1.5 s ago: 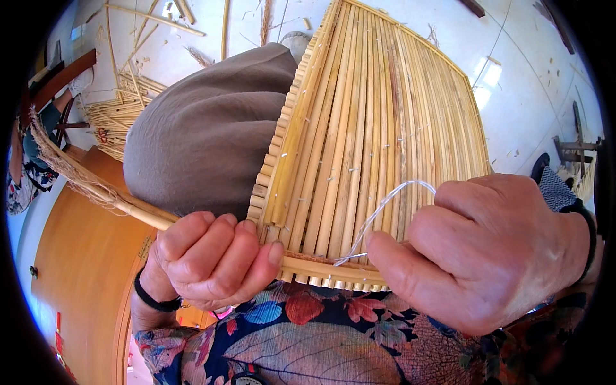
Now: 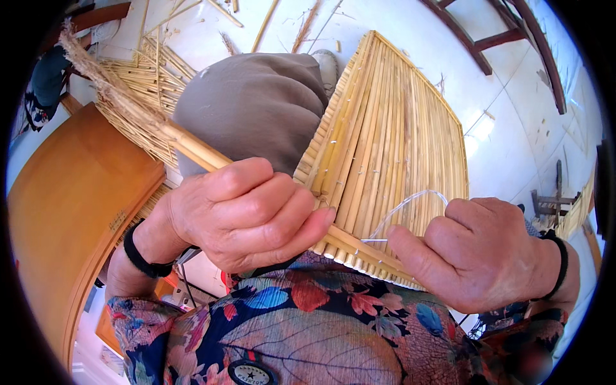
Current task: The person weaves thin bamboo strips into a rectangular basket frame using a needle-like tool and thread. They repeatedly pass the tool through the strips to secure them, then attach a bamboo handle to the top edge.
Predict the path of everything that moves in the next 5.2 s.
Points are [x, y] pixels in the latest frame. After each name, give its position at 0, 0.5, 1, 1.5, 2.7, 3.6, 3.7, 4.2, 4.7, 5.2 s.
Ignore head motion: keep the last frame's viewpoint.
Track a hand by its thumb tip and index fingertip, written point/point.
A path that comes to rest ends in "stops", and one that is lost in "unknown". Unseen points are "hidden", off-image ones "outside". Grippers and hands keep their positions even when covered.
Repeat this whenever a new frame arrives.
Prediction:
woven bamboo panel: [390, 159] [389, 159] [380, 166] [410, 235] [397, 234] [409, 193] [410, 193] [415, 168] [395, 151] [383, 158]
needle with white thread: [376, 241] [373, 235] [362, 219] [417, 189] [422, 194] [410, 212] [417, 213] [398, 221] [376, 234] [365, 245]
left hand: [292, 216]/[315, 207] [300, 209]/[322, 207] [293, 208]/[319, 199] [337, 173]/[374, 161] [338, 177]/[370, 163] [318, 181]/[359, 174] [314, 182]/[350, 172] [283, 185]/[315, 175] [272, 215]/[290, 213] [269, 225]/[290, 226]
right hand: [437, 263]/[400, 233] [424, 265]/[400, 235] [403, 249]/[387, 231] [456, 211]/[425, 193] [454, 205]/[434, 194] [444, 228]/[434, 222] [455, 236]/[445, 229] [451, 239]/[437, 227] [438, 265]/[413, 223] [424, 269]/[396, 234]

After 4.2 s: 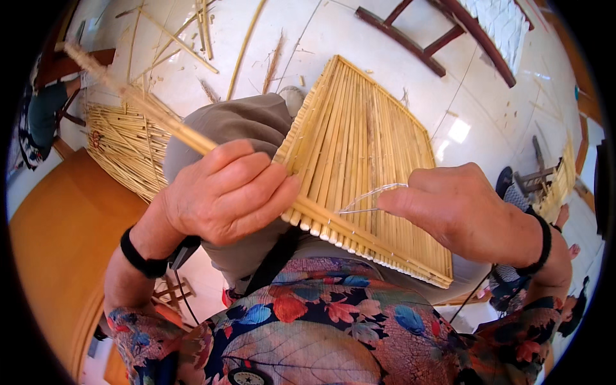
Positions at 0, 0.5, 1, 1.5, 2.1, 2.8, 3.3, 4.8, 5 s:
woven bamboo panel: [366, 164] [354, 158] [346, 166] [347, 163] [349, 148] [342, 188] [337, 184] [397, 229] [397, 223]
needle with white thread: [362, 210] [346, 224] [339, 234] [338, 237] [349, 221] [388, 172] [374, 179] [432, 183] [424, 179]
left hand: [265, 195]/[287, 181] [259, 222]/[273, 216] [258, 232]/[275, 227] [259, 229]/[274, 227] [282, 212]/[301, 200] [295, 171]/[314, 149] [291, 178]/[309, 154] [366, 175]/[386, 164] [355, 178]/[378, 163]
right hand: [414, 216]/[395, 207] [408, 241]/[374, 208] [397, 248]/[362, 219] [400, 252]/[366, 225] [411, 229]/[369, 205] [430, 183]/[392, 169] [418, 190]/[380, 174] [447, 192]/[434, 182] [440, 189]/[424, 181]

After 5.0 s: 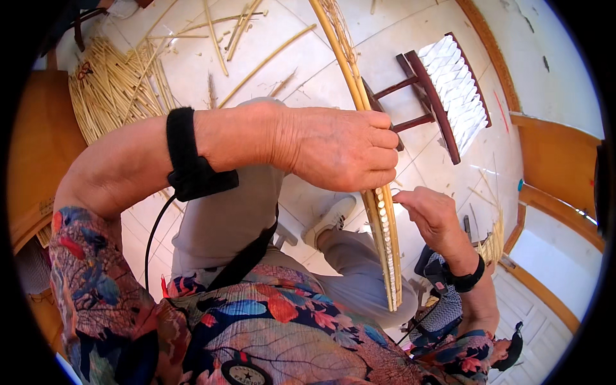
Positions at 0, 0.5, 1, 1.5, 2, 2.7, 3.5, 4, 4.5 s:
woven bamboo panel: [383, 214] [381, 207] [383, 213] [437, 240] [517, 253] [443, 135] [355, 106] [427, 196] [388, 205]
needle with white thread: [394, 197] [402, 204] [411, 211] [423, 221] [541, 209] hidden hidden hidden hidden
left hand: [360, 178]/[378, 171] [359, 178]/[376, 170] [364, 178]/[379, 170] [418, 198]/[446, 188] [514, 151]/[526, 82] [320, 39]/[295, 50] [204, 52]/[198, 78] [293, 125]/[282, 143] [304, 136]/[289, 148]
right hand: [402, 208]/[396, 197] [398, 208]/[393, 197] [390, 212]/[392, 173] [444, 268]/[478, 241] [439, 263]/[449, 253] [385, 206]/[391, 197] [397, 193]/[385, 185] [441, 282]/[436, 269] [397, 277]/[391, 270]

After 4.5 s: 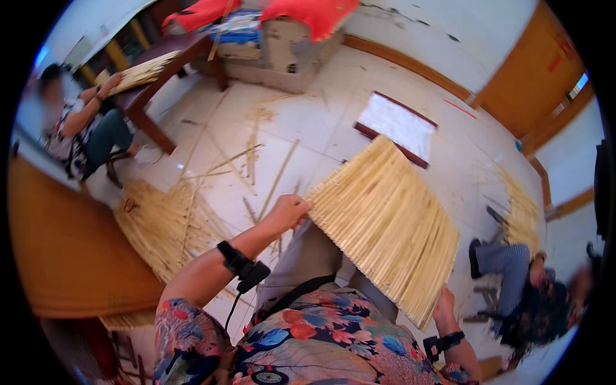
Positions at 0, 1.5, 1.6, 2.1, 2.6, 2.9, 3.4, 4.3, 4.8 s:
woven bamboo panel: [390, 226] [389, 212] [387, 209] [385, 219] [383, 223] [380, 220] [383, 218] [396, 220] [409, 224]
needle with white thread: hidden [316, 207] [304, 203] [357, 124] [345, 210] [334, 217] [327, 206] [371, 236] [406, 245]
left hand: [311, 203]/[307, 214] [317, 217]/[308, 229] [317, 211]/[311, 221] [330, 207]/[320, 216] [321, 218]/[314, 225] [324, 221]/[317, 228] [323, 222]/[314, 231] [328, 228]/[322, 231] [343, 233]/[338, 233]
right hand: [441, 282]/[434, 281] [327, 214]/[325, 209] [318, 209]/[315, 204] [361, 124]/[363, 137] [345, 212]/[351, 211] [334, 221]/[340, 221] [330, 205]/[332, 212] [373, 244]/[378, 241] [407, 251]/[408, 251]

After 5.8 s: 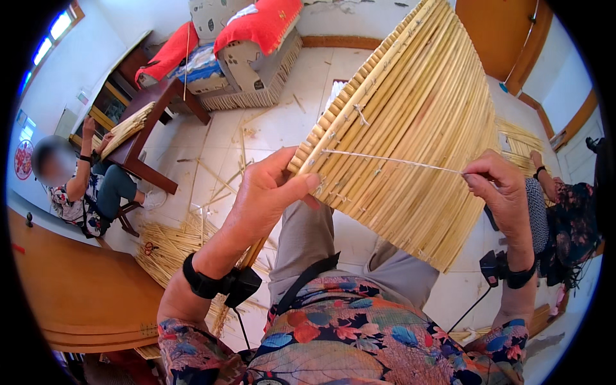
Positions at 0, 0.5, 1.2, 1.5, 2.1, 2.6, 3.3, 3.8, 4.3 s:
woven bamboo panel: [409, 135] [384, 122] [357, 166] [357, 173] [353, 182] stops
needle with white thread: [464, 173] [471, 144] [382, 145] [321, 193] [314, 190] [314, 189] [314, 190] [317, 192] [318, 193]
left hand: [317, 177]/[322, 156] [308, 178]/[303, 152] [306, 188]/[307, 180] [307, 194]/[308, 187] [304, 198]/[304, 193] [306, 199]/[305, 196] [306, 200]/[306, 197] [308, 203]/[309, 198] [310, 204]/[309, 202]
right hand: [468, 179]/[468, 176] [477, 148]/[479, 148] [383, 143]/[373, 139] [330, 197]/[326, 192] [327, 195]/[320, 190] [326, 193]/[319, 190] [326, 193]/[320, 191] [329, 194]/[322, 190] [334, 194]/[325, 193]

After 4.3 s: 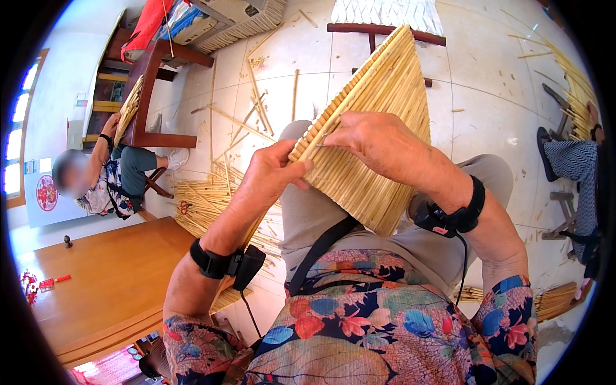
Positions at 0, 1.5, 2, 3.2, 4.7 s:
woven bamboo panel: [375, 127] [376, 129] [364, 134] [363, 131] [357, 132]
needle with white thread: [321, 145] [326, 144] [373, 101] [322, 161] [312, 151]
left hand: [310, 161]/[313, 155] [315, 161]/[313, 159] [302, 150]/[297, 154] [298, 167]/[293, 162] [300, 169]/[296, 175]
right hand: [342, 145]/[332, 142] [345, 152]/[336, 144] [365, 104]/[360, 109] [336, 163]/[330, 159] [336, 152]/[324, 149]

